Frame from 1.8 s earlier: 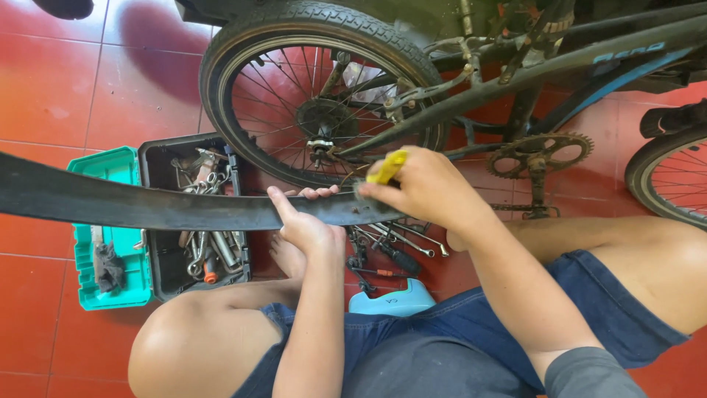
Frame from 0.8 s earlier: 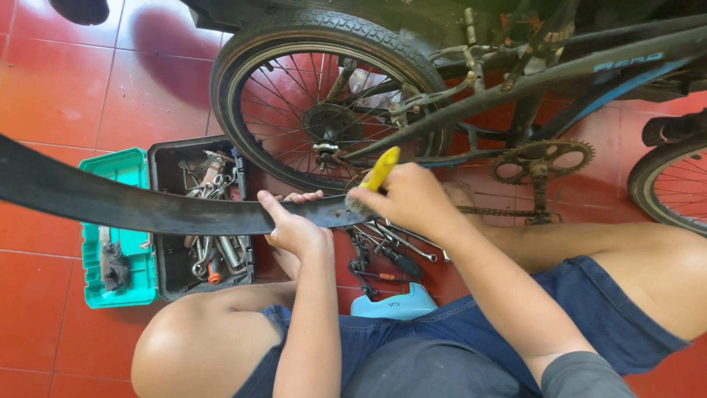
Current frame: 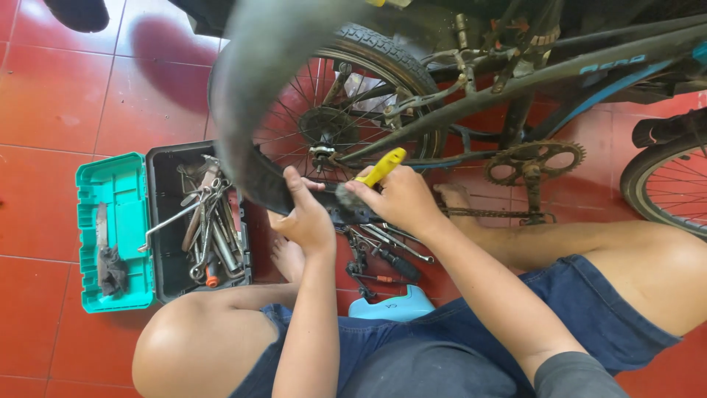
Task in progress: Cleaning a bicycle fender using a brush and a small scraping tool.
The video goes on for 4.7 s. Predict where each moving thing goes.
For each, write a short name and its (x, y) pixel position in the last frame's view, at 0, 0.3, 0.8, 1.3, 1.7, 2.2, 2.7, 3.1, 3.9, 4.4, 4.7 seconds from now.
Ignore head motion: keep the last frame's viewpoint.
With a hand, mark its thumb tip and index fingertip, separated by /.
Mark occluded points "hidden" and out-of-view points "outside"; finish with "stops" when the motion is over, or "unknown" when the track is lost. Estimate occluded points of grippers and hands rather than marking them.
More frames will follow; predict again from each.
black curved bicycle fender: (241, 94) (486, 120) (507, 143) (502, 131) (496, 123) (467, 72) (190, 118) (122, 146) (146, 182) (73, 114) (470, 129)
yellow-handled brush: (373, 175) (379, 194) (377, 196) (375, 199) (375, 203) (386, 189) (384, 177) (377, 184) (386, 184) (499, 305) (509, 272)
left hand: (288, 169)/(308, 187) (326, 176)/(332, 179) (345, 170)/(350, 170) (330, 178)/(337, 174) (311, 173)/(319, 169) (291, 169)/(298, 171) (265, 155)/(286, 180) (229, 162)/(250, 174) (235, 170)/(255, 177) (199, 159)/(216, 177) (228, 185)/(229, 177)
right hand: (350, 190)/(356, 185) (359, 195)/(376, 184) (352, 200)/(372, 188) (368, 208)/(373, 186) (359, 213)/(374, 197) (372, 204)/(389, 204) (384, 194)/(383, 188) (376, 201)/(377, 188) (376, 206)/(376, 183) (437, 257)/(439, 218) unknown

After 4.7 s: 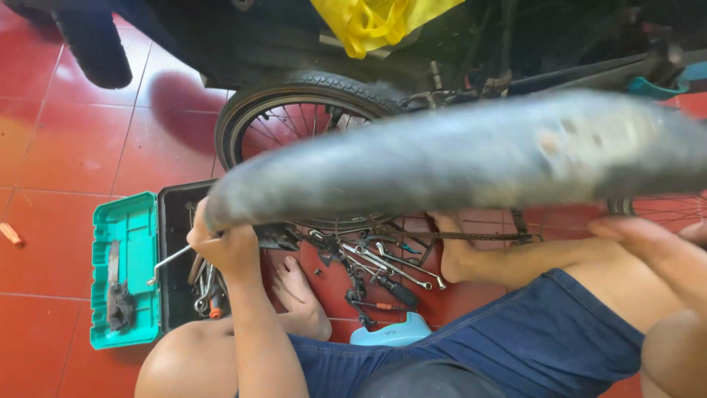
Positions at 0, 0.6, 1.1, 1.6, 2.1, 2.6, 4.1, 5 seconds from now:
black curved bicycle fender: (442, 157) (297, 213) (249, 216) (249, 206) (348, 251) (324, 277) (262, 192) (265, 189)
yellow-handled brush: (470, 278) (492, 251) (414, 249) (437, 249) (587, 291) (625, 306) (403, 218) (397, 316)
left hand: (229, 213)/(231, 206) (230, 224)/(202, 166) (281, 250)/(312, 199) (324, 220)/(346, 195) (478, 271)/(468, 239) (514, 290)/(524, 257) (258, 233)/(305, 190) (259, 235)/(318, 206)

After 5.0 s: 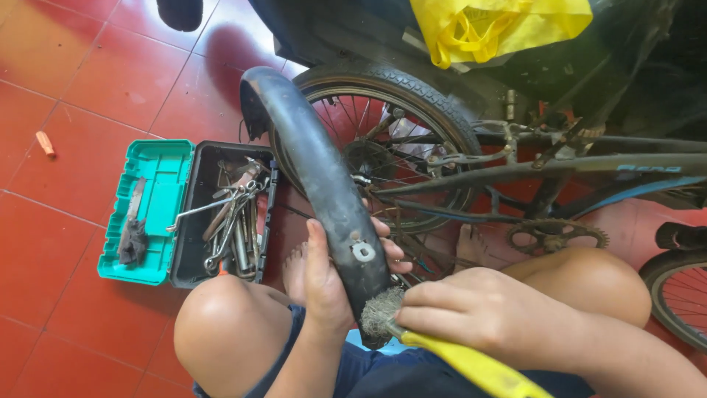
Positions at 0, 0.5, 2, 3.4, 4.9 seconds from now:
black curved bicycle fender: (326, 179) (331, 189) (345, 184) (318, 198) (328, 199)
yellow-handled brush: (447, 352) (428, 325) (367, 326) (360, 332) (372, 313)
left hand: (309, 224)/(372, 210) (317, 237)/(369, 217) (326, 282)/(378, 246) (323, 246)/(367, 233) (341, 277)/(372, 279)
right hand: (417, 334)/(396, 318) (401, 296)/(398, 277) (364, 299)/(371, 303) (360, 311)/(360, 307) (370, 311)/(380, 299)

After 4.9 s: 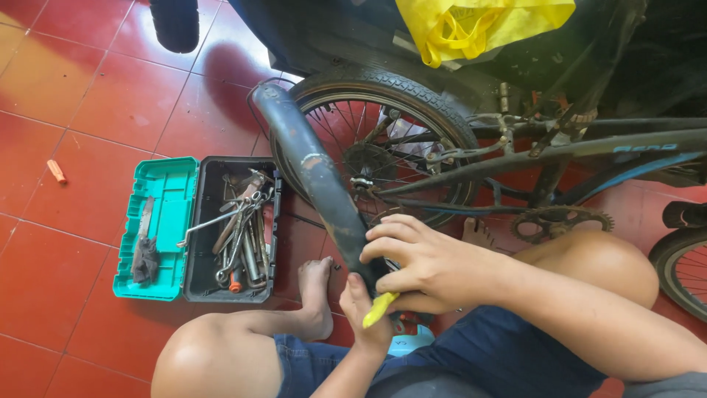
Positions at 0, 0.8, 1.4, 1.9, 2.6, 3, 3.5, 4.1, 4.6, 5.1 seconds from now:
black curved bicycle fender: (331, 199) (328, 220) (309, 207) (361, 197) (377, 195) (382, 196) (380, 199) (373, 178) (389, 204) (391, 206)
yellow-handled brush: (381, 306) (383, 263) (393, 345) (398, 356) (418, 297) (400, 323) (416, 283) (418, 272) (523, 176) (453, 220)
left hand: (350, 275)/(380, 275) (297, 222)/(335, 203) (305, 243)/(341, 240) (342, 283)/(387, 247) (368, 299)/(403, 258) (369, 298)/(421, 274) (371, 303)/(411, 281) (390, 286)/(414, 278) (404, 285)/(424, 281) (409, 285)/(427, 285)
right hand: (379, 304)/(388, 292) (371, 295)/(371, 282) (388, 297)/(382, 310) (387, 332)/(404, 325) (405, 269)/(416, 255) (399, 299)/(408, 292) (409, 256)/(412, 246) (408, 231)/(420, 230) (457, 169)/(467, 163) (404, 220)/(415, 191)

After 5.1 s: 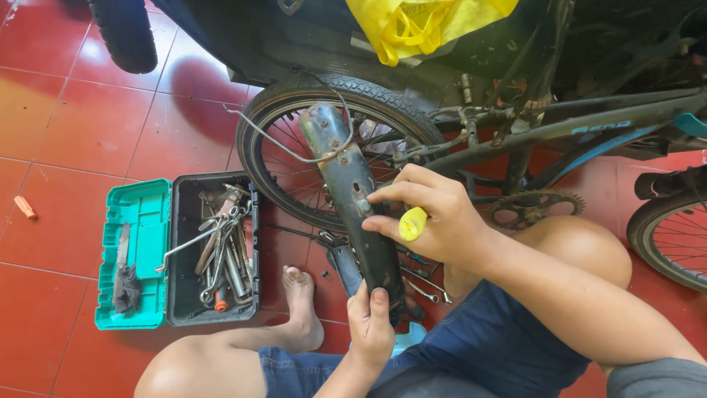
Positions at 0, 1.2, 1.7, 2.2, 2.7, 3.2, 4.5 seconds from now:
black curved bicycle fender: (358, 212) (321, 176) (254, 192) (313, 209) (342, 226) (382, 221) (375, 249)
yellow-handled brush: (413, 223) (355, 147) (260, 156) (327, 181) (366, 199) (461, 167) (417, 177)
left hand: (381, 292)/(402, 287) (374, 260)/(367, 252) (316, 243)/(311, 229) (342, 256)/(341, 245) (384, 276)/(381, 276) (424, 272)/(428, 277) (415, 292)/(422, 300)
right hand: (365, 228)/(372, 198) (325, 192)/(309, 151) (243, 184)/(233, 133) (312, 216)/(321, 174) (351, 228)/(343, 196) (376, 183)/(403, 164) (360, 224)/(371, 208)

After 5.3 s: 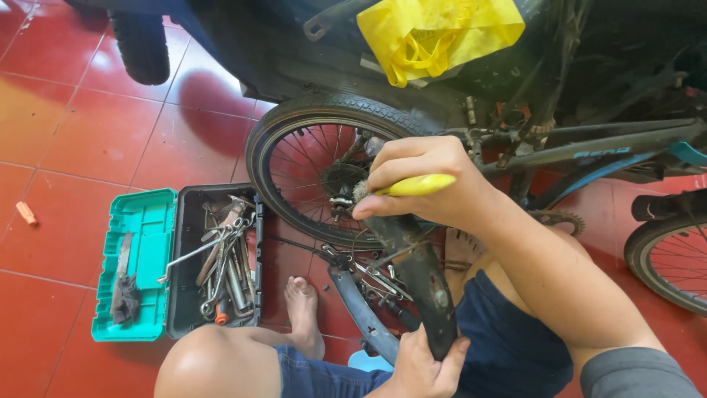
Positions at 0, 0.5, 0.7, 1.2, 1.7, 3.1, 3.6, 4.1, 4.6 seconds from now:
black curved bicycle fender: (420, 271) (426, 272) (430, 297) (410, 266) (382, 254) (298, 254) (297, 255) (288, 265) (283, 277)
yellow-handled brush: (409, 187) (424, 166) (394, 273) (422, 204) (445, 210) (437, 369) (446, 391) (463, 373) (472, 299)
left hand: (463, 339)/(455, 335) (458, 336)/(448, 327) (451, 329)/(443, 324) (441, 317)/(436, 320) (418, 304)/(418, 315) (306, 281)/(323, 258) (296, 271)/(309, 241) (267, 272)/(288, 240) (245, 277)/(268, 239)
right hand: (357, 219)/(374, 197) (375, 199)/(403, 181) (373, 296)/(393, 264) (373, 209)/(405, 192) (383, 220)/(388, 227) (383, 378)/(397, 345) outside/(407, 368) (405, 383)/(411, 343) (420, 324)/(421, 302)

